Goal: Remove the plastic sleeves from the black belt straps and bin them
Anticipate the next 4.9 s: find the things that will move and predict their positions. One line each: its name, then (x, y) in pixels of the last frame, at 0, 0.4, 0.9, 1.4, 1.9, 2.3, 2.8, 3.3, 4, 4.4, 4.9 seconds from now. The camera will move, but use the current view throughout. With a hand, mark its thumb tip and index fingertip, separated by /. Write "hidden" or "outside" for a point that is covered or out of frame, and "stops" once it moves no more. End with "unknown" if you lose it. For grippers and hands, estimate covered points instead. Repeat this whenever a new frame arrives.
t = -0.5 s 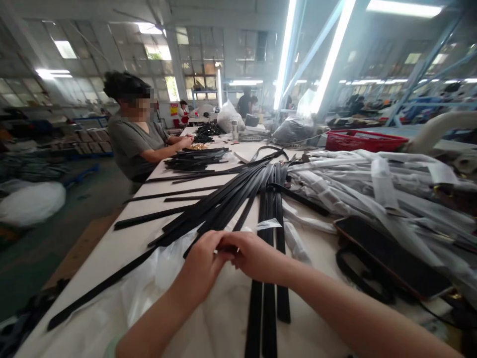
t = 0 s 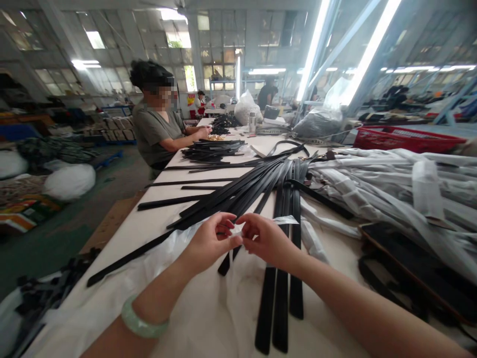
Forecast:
clear plastic sleeve: (234, 261) (225, 251) (195, 256) (204, 258) (204, 268) (208, 271) (213, 268) (215, 272) (220, 267) (224, 280) (225, 282)
black belt strap: (257, 209) (257, 209) (243, 228) (247, 222) (244, 229) (243, 235) (241, 238) (239, 243) (246, 222) (258, 214) (251, 223)
left hand: (243, 240)/(237, 223) (228, 233)/(230, 226) (217, 225)/(211, 228) (224, 231)/(217, 232) (229, 235)/(231, 235) (238, 237)/(239, 234) (240, 249)/(243, 230) (244, 254)/(248, 233) (246, 242)/(240, 219) (254, 247)/(245, 223) (256, 245)/(245, 221)
right hand: (242, 241)/(237, 226) (240, 236)/(236, 224) (246, 228)/(242, 233) (248, 223)/(246, 226) (250, 229)/(247, 234) (249, 233)/(245, 238) (252, 238)/(247, 239) (246, 245)/(237, 242) (248, 212)/(254, 221) (256, 202)/(250, 210) (251, 207)/(250, 218)

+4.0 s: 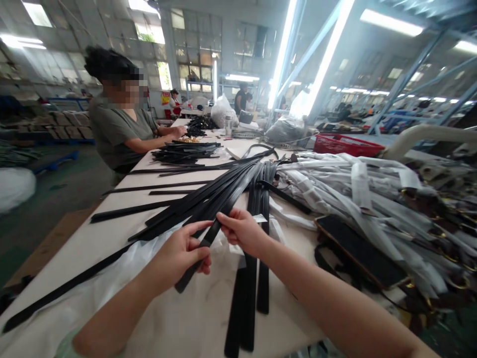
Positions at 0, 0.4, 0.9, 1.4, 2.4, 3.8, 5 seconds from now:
clear plastic sleeve: (186, 278) (189, 293) (191, 294) (206, 294) (210, 351) (188, 317) outside
black belt strap: (216, 227) (228, 218) (221, 227) (226, 228) (220, 292) (194, 300) outside
left hand: (214, 248)/(210, 224) (222, 252)/(216, 228) (223, 249)/(216, 226) (232, 259)/(233, 258) (236, 223)/(243, 235) (219, 229)/(222, 244) outside
right hand: (216, 217)/(223, 226) (224, 206)/(219, 214) (219, 211)/(219, 222) (232, 195)/(231, 205) (231, 211)/(230, 219) (214, 221)/(218, 236) (208, 249)/(212, 256)

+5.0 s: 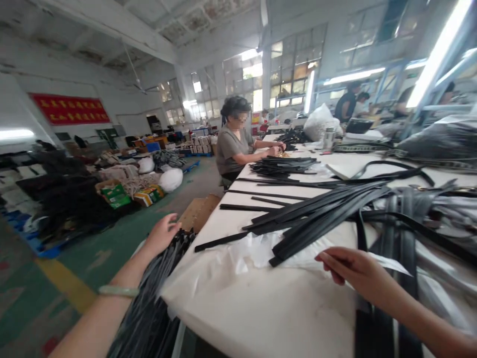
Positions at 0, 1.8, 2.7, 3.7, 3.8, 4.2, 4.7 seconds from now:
clear plastic sleeve: hidden outside (313, 269) (302, 234) (303, 239) (310, 268) (305, 264)
black belt strap: (363, 308) (363, 308) (363, 308) (363, 308) (365, 283) (349, 258) (386, 227)
left hand: (186, 227)/(183, 225) outside/(280, 332) (318, 251)/(323, 235) (316, 227)/(301, 214) (316, 230)/(303, 217) (329, 251)/(323, 234) (329, 252)/(324, 232)
right hand: (320, 258)/(320, 268) (280, 255)/(253, 250) (322, 248)/(308, 239) (363, 278)/(386, 291) (364, 285)/(404, 304) (341, 251)/(357, 263) (381, 213)/(380, 223)

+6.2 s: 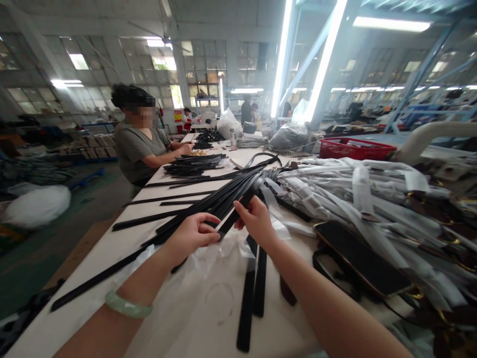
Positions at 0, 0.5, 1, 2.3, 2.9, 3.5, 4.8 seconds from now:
clear plastic sleeve: (203, 261) (206, 262) (196, 293) (170, 307) (170, 298) (159, 324) outside
black belt strap: (244, 202) (237, 213) (228, 228) (219, 234) (215, 247) (183, 290) outside
left hand: (222, 237)/(220, 224) (229, 237)/(222, 222) (229, 232)/(220, 219) (231, 226)/(226, 239) (233, 234)/(227, 247) (229, 229)/(220, 242) outside
right hand: (235, 202)/(241, 205) (233, 204)/(235, 216) (224, 217)/(220, 229) (230, 213)/(235, 223) (248, 197)/(242, 204) (225, 216)/(221, 228) (234, 223)/(237, 224)

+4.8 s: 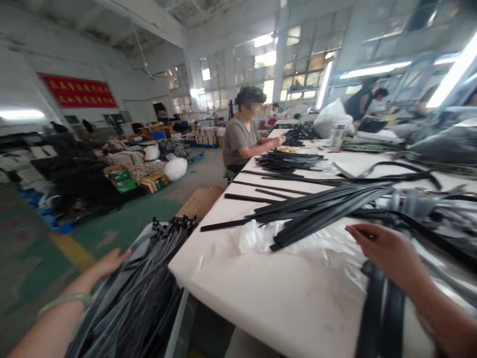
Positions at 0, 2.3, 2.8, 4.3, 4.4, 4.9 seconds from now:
clear plastic sleeve: hidden (275, 261) (287, 245) (293, 253) stops
black belt strap: (374, 298) (384, 301) (368, 283) (353, 238) (357, 235) (348, 240)
left hand: (139, 242)/(125, 247) (300, 260)/(285, 264) (318, 224)/(310, 222) (318, 235)/(309, 222) (318, 234)/(309, 221) (317, 238)/(310, 224)
right hand: (351, 231)/(352, 234) (399, 327)/(365, 302) (366, 296)/(364, 295) (344, 228)/(347, 239) (348, 226)/(350, 237) (341, 230)/(341, 240)

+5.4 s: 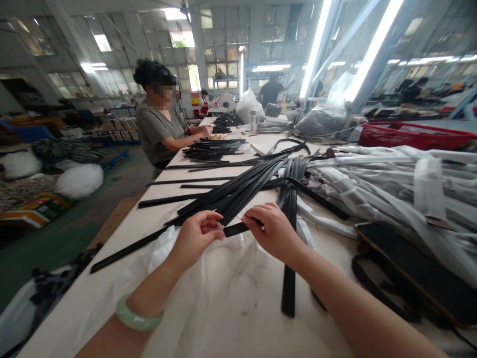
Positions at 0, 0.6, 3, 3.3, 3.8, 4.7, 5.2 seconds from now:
clear plastic sleeve: (204, 266) (216, 271) hidden (199, 253) (212, 260) (180, 338) (180, 353)
black belt strap: (253, 224) (254, 233) (242, 224) (230, 229) (229, 236) (225, 241) (216, 274)
left hand: (226, 234)/(222, 219) (238, 244)/(236, 238) unknown
right hand: (244, 218)/(248, 228) (236, 233)/(238, 241) (246, 227)/(246, 230) (242, 228)/(238, 232) (234, 241)/(228, 238) (244, 225)/(235, 223) (243, 227)/(228, 222)

